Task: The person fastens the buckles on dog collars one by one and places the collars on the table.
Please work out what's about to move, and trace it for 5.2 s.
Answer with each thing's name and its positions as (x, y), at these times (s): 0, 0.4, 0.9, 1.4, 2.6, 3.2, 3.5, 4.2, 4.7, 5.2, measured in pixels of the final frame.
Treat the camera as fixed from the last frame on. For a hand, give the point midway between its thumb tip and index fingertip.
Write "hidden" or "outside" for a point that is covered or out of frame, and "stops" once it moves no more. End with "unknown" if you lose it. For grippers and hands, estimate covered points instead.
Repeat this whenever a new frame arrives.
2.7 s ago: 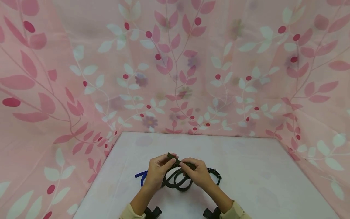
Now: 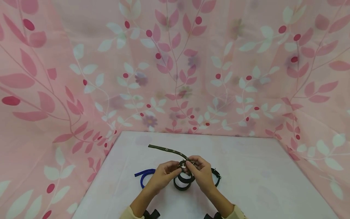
olive green dog collar: (184, 165) (182, 168) (182, 169) (181, 171) (180, 171) (177, 169) (177, 170) (176, 173) (176, 173) (178, 169)
left hand: (181, 168) (180, 169) (180, 171) (179, 171) (175, 166) (172, 163) (175, 166) (176, 167) (175, 164) (175, 160)
right hand: (185, 162) (184, 164) (183, 165) (185, 160) (189, 156) (182, 167) (181, 170) (177, 167) (175, 168) (179, 164)

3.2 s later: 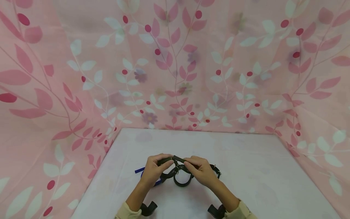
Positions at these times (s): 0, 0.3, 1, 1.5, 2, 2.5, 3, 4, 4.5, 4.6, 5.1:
olive green dog collar: (177, 166) (177, 167) (176, 170) (176, 170) (177, 166) (175, 164) (177, 165) (184, 166) (182, 167) (181, 163) (183, 164)
left hand: (172, 161) (175, 163) (176, 164) (175, 161) (175, 157) (169, 151) (161, 147) (170, 162) (179, 158) (176, 155) (181, 160)
right hand: (182, 164) (181, 167) (177, 164) (175, 165) (179, 161) (179, 159) (181, 157) (187, 155) (184, 156) (182, 158) (184, 166)

